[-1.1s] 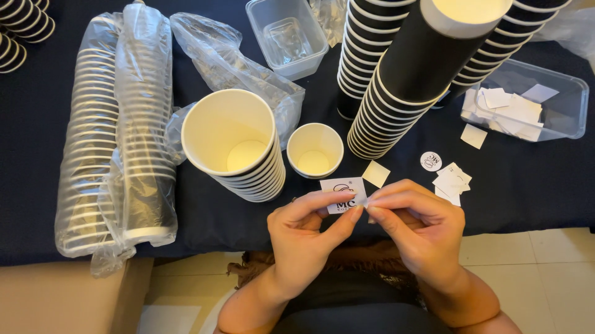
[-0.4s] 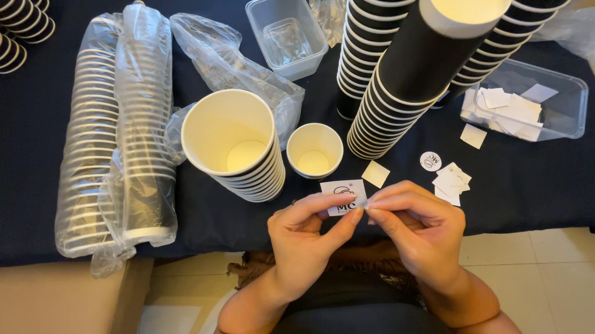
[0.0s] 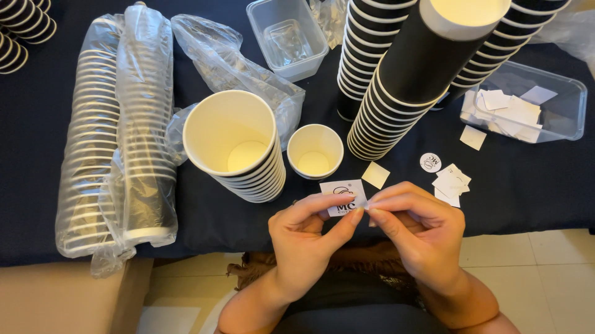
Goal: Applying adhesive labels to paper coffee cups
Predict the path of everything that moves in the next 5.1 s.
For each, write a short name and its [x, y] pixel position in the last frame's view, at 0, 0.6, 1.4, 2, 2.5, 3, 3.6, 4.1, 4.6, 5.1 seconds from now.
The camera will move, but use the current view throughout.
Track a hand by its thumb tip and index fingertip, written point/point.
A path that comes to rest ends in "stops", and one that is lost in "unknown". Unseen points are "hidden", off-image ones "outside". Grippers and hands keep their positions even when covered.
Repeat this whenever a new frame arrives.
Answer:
square white MC logo sticker: [343, 198] [341, 197] [334, 203] [341, 196] [374, 209] [383, 191] [421, 187] outside [437, 96] [376, 160]
black paper coffee cup: [435, 48] [435, 48] [435, 48] [435, 48] [435, 48] [435, 48] [435, 48] [444, 53] [535, 171] [387, 277]
square sticker backing paper: hidden hidden hidden hidden [381, 203] [504, 90] hidden hidden hidden hidden
left hand: [359, 214]/[350, 197] [359, 215]/[349, 197] [354, 221]/[339, 206] [354, 220]/[347, 196] [368, 216]/[367, 216] [364, 198]/[361, 197] [409, 216]/[390, 202] [415, 89]/[383, 54] [455, 231]/[401, 132] [387, 274]/[405, 223]
right hand: [373, 212]/[370, 212] [373, 211]/[372, 213] [365, 215]/[364, 217] [368, 214]/[368, 218] [380, 223]/[379, 222] [533, 102]/[532, 104] [442, 179]/[443, 185] [397, 44]/outside [534, 189]/[593, 197] [416, 198]/[396, 160]

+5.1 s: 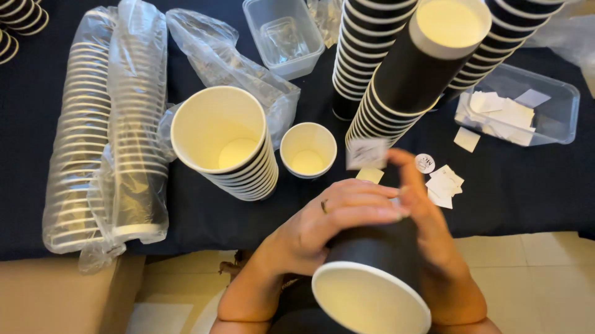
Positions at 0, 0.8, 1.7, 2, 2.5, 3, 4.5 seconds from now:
square white MC logo sticker: [366, 154] [415, 146] [374, 209] [375, 210] [371, 203] [341, 182] hidden
black paper coffee cup: [372, 269] [354, 192] [361, 189] [363, 190] [367, 197] [333, 176] [209, 133]
left hand: [370, 264]/[390, 213] [358, 225]/[338, 161] [354, 229]/[327, 145] [361, 205]/[331, 145] [353, 198]/[347, 148] [324, 184]/[298, 141] [367, 208]/[377, 197]
right hand: [405, 192]/[387, 155] [391, 237]/[425, 152] [385, 198]/[394, 203] [374, 193]/[387, 193] [381, 199]/[464, 178] [338, 200]/[399, 168] [454, 178]/[447, 183]

